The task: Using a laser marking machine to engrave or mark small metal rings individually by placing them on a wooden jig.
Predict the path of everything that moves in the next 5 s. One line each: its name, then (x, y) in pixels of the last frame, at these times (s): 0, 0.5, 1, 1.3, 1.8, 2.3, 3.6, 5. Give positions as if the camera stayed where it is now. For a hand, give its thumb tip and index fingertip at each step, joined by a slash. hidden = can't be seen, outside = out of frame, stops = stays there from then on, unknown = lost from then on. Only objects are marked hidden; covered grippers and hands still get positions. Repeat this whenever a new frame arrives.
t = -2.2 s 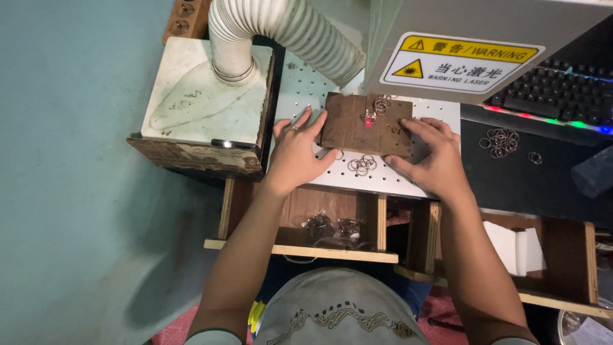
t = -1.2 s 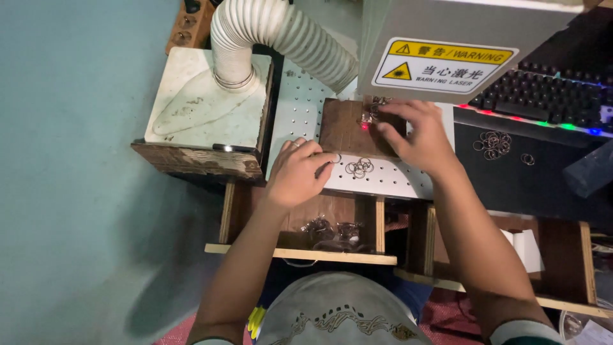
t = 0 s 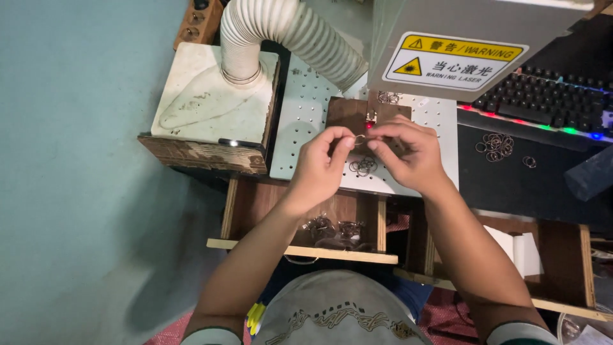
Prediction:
small metal ring: (360, 140) (370, 127) stops
left hand: (349, 141)/(354, 140) (361, 133)/(361, 134) (360, 125)/(359, 120) (360, 125)/(362, 120) (363, 125)/(363, 121) (344, 157)/(329, 114) stops
right hand: (368, 141)/(368, 136) (379, 122)/(381, 123) (383, 126)/(383, 120) (381, 125)/(380, 121) (378, 125)/(377, 120) (390, 163)/(402, 127) (390, 160)/(402, 126) (394, 161)/(408, 126)

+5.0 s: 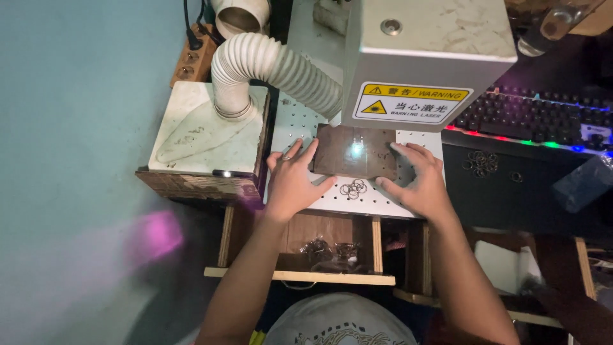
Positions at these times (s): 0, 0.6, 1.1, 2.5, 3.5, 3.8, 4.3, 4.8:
small metal ring: (357, 149) (359, 145) (374, 127) hidden hidden hidden hidden hidden
small metal ring: hidden hidden (353, 190) (358, 144) stops
left hand: (335, 179)/(315, 141) (334, 179)/(315, 139) (349, 193)/(349, 187) (350, 150)/(350, 144) (332, 177)/(312, 139) (329, 177)/(316, 142) stops
right hand: (382, 183)/(393, 149) (361, 150)/(360, 145) (378, 132)/(379, 121) (366, 151)/(359, 147) (377, 186)/(387, 148) stops

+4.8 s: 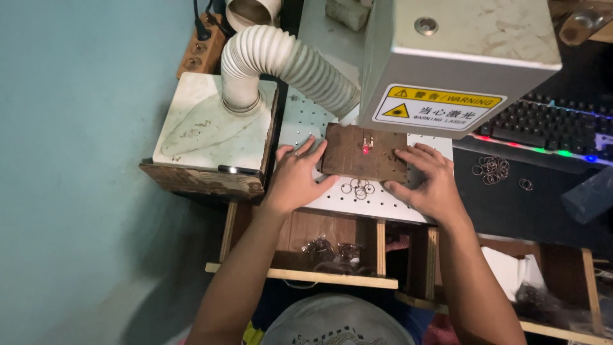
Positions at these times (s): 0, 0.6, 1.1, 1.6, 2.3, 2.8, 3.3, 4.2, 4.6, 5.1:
small metal ring: (367, 149) (367, 149) (367, 149) (374, 138) hidden hidden hidden hidden hidden hidden
small metal ring: hidden hidden hidden (348, 191) (363, 167) (365, 150) (364, 149) (365, 151) (366, 150) (372, 151)
left hand: (337, 179)/(325, 142) (336, 179)/(324, 142) (331, 176)/(319, 136) (348, 197)/(345, 195) (359, 169)/(363, 166) (353, 151)/(353, 148) (355, 158)/(353, 154) stops
right hand: (388, 186)/(397, 153) (387, 189)/(397, 152) (404, 162)/(416, 137) (378, 139)/(379, 138) (366, 171)/(375, 166) (380, 156)/(375, 150) (379, 154)/(372, 150) (376, 160)/(373, 153) (375, 151)/(372, 149) (378, 156)/(379, 152)

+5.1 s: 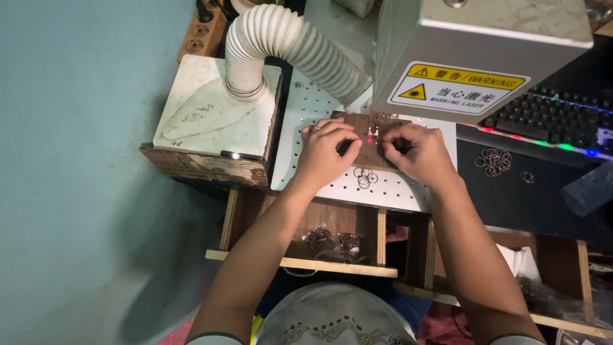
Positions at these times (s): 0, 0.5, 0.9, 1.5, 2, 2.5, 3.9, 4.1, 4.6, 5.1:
small metal ring: hidden hidden hidden hidden hidden hidden hidden hidden (358, 173) (349, 159)
left hand: (358, 144)/(357, 142) (359, 142)/(357, 141) (364, 139)/(363, 137) (354, 156)/(336, 122) (345, 167)/(328, 128) (346, 169)/(329, 131) (351, 171)/(326, 124) (347, 161)/(327, 124) (354, 176)/(349, 187) (339, 161)/(345, 162)
right hand: (384, 145)/(385, 141) (382, 139)/(382, 133) (380, 139)/(377, 135) (395, 165)/(409, 127) (391, 173)/(403, 135) (391, 174)/(403, 136) (408, 152)/(419, 122) (390, 137)/(392, 114) (373, 140)/(372, 134) (391, 130)/(390, 125)

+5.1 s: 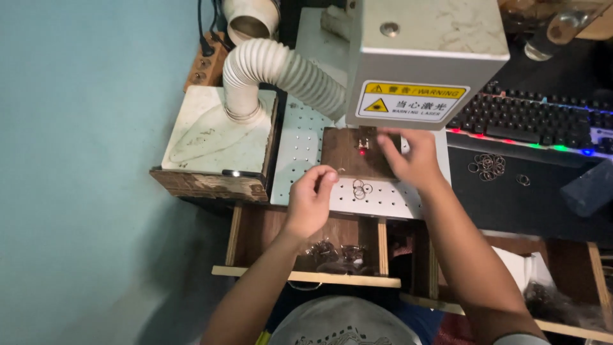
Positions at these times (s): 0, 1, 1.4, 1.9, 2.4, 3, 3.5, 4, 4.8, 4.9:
small metal ring: (340, 171) (358, 149) (362, 150) (362, 149) (361, 150) (361, 150) (361, 150) (361, 150) (361, 146) (362, 143)
left hand: (331, 173)/(337, 174) (351, 151)/(348, 146) (349, 152)/(348, 148) (355, 151)/(355, 148) (346, 164)/(333, 137) (340, 181)/(323, 143) (340, 182)/(322, 142) (341, 181)/(320, 141) (337, 172)/(327, 149) (337, 175)/(333, 162)
right hand: (379, 141)/(377, 137) (368, 153)/(363, 150) (373, 150)/(371, 148) (369, 148)/(365, 146) (382, 166)/(391, 141) (379, 184)/(390, 149) (379, 184)/(390, 149) (381, 187)/(393, 149) (364, 148)/(363, 145) (364, 142)/(363, 141)

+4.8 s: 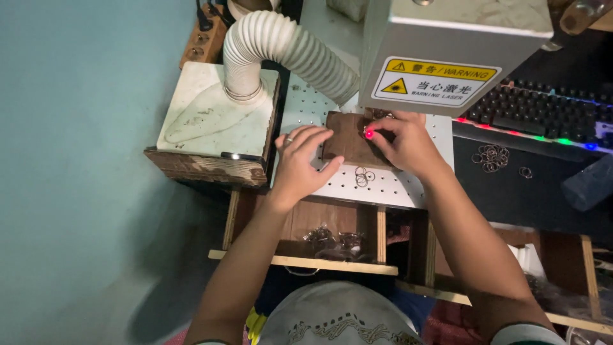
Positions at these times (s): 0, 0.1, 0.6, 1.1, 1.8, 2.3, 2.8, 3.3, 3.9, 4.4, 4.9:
small metal ring: hidden hidden (367, 171) (368, 171) (365, 139) (363, 136) stops
left hand: (341, 158)/(332, 134) (342, 162)/(338, 148) (365, 179)/(361, 179) (365, 175)/(365, 171) (357, 138)/(354, 131) (351, 141)/(351, 138) (351, 142)/(350, 139) (350, 142)/(349, 139) (357, 137)/(357, 133) (344, 164)/(323, 120) (338, 165)/(322, 127)
right hand: (370, 135)/(370, 131) (370, 129)/(370, 127) (390, 123)/(392, 117) (400, 137)/(404, 129) (376, 144)/(376, 137) (372, 143)/(368, 137) (371, 135)/(370, 131) (373, 139)/(369, 128) (370, 136)/(367, 132) (382, 175)/(396, 135) (382, 173)/(394, 137)

